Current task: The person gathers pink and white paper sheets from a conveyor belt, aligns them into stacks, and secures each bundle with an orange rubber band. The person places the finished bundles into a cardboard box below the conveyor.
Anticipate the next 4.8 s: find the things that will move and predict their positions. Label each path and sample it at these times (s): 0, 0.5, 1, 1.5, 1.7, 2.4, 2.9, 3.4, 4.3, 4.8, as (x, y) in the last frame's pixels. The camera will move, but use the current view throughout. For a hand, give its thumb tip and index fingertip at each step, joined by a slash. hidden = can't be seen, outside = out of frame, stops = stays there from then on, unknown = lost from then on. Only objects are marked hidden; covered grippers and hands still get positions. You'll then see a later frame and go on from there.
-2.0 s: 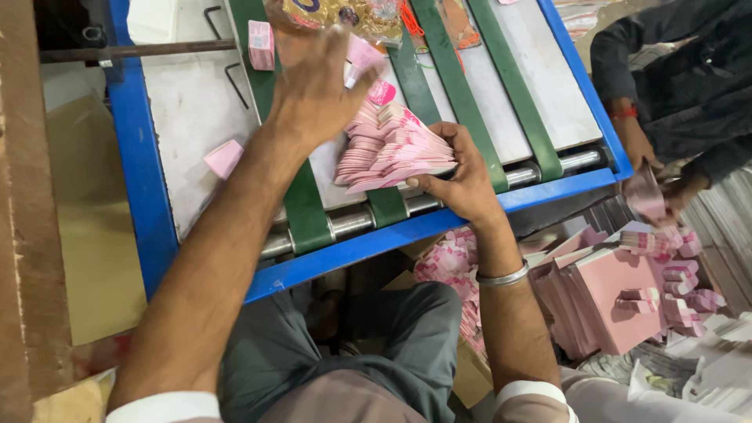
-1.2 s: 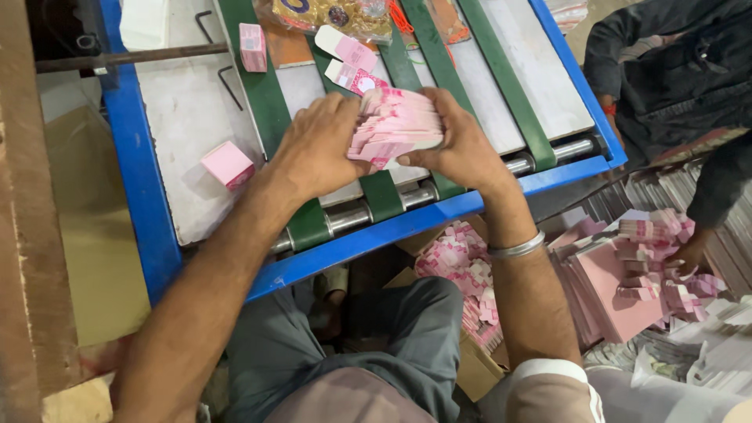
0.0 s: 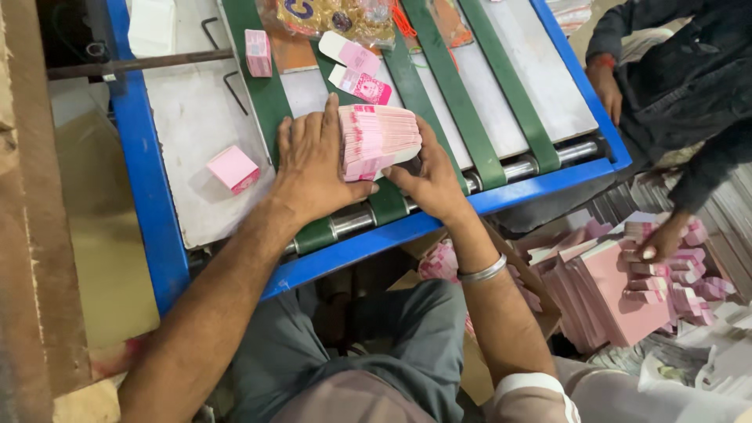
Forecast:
stack of pink and white paper sheets: (378, 141) (382, 149) (386, 162) (385, 156) (376, 156) (370, 149) (374, 149) (394, 160) stops
left hand: (369, 193)/(326, 96) (369, 189)/(347, 136) (376, 198)/(357, 136) (372, 194)/(354, 140) (370, 195)/(354, 137) (379, 190)/(351, 128) (376, 182)/(359, 131) (366, 160)/(367, 131) (366, 160)/(367, 129) (373, 159)/(366, 126)
right hand: (387, 172)/(403, 114) (390, 181)/(401, 125) (394, 193)/(400, 142) (393, 206)/(423, 96) (383, 194)/(382, 113) (383, 179)/(382, 128) (387, 180)/(385, 125) (372, 210)/(424, 197) (384, 211)/(390, 193) (386, 212)/(390, 195)

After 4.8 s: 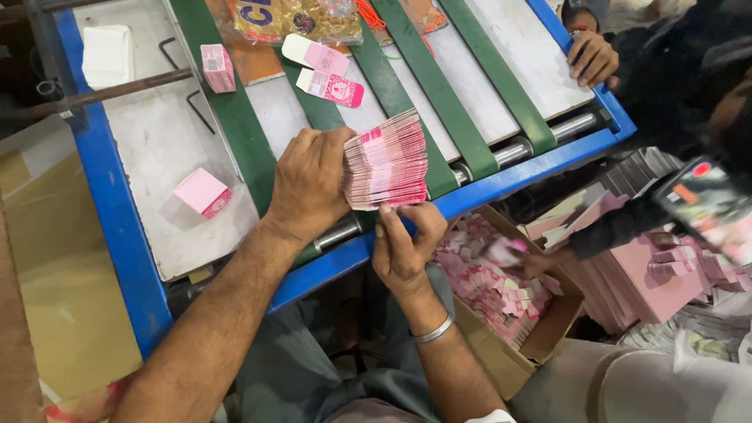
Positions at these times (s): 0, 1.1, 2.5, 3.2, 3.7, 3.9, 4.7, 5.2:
right hand: (383, 220)/(384, 204) (375, 221)/(388, 196) (368, 218)/(391, 191) (370, 216)/(384, 188) (368, 217)/(382, 196) (369, 217)/(383, 196) (369, 214)/(382, 194) (361, 216)/(388, 182)

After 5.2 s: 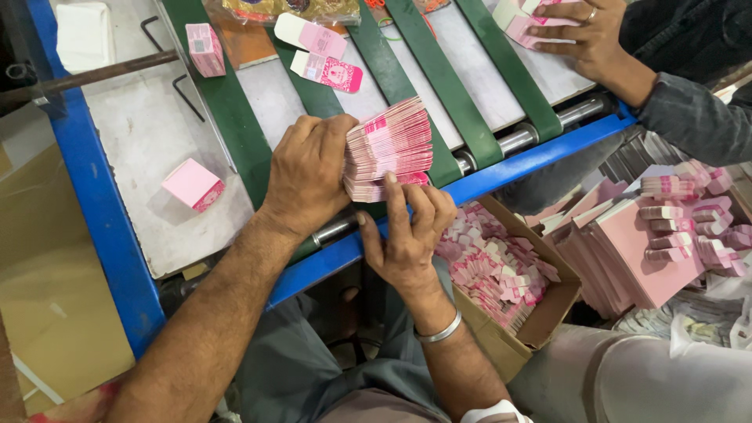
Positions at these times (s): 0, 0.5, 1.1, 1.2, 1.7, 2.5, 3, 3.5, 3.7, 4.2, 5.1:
right hand: (361, 211)/(390, 176) (363, 210)/(384, 178) (366, 208)/(383, 182) (367, 209)/(384, 182) (359, 208)/(389, 173) (363, 205)/(386, 177) (364, 203)/(386, 175) (361, 204)/(388, 166) (361, 204)/(388, 166) (364, 202)/(386, 172) (363, 202)/(391, 160)

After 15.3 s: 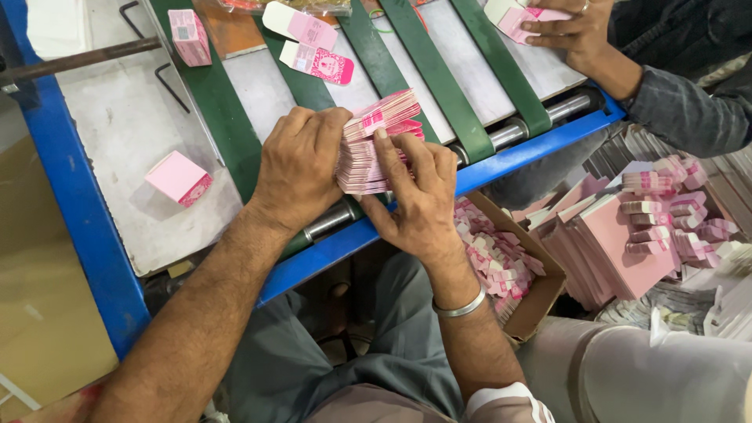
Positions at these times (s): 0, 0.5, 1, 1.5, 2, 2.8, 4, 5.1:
left hand: (355, 149)/(348, 116) (358, 151)/(346, 116) (359, 153)/(348, 118) (354, 158)/(352, 120) (353, 159)/(352, 120) (353, 160)/(352, 117) (344, 161)/(353, 122) (347, 163)/(353, 121)
right hand: (363, 197)/(379, 132) (363, 196)/(378, 134) (364, 194)/(382, 140) (361, 190)/(387, 147) stops

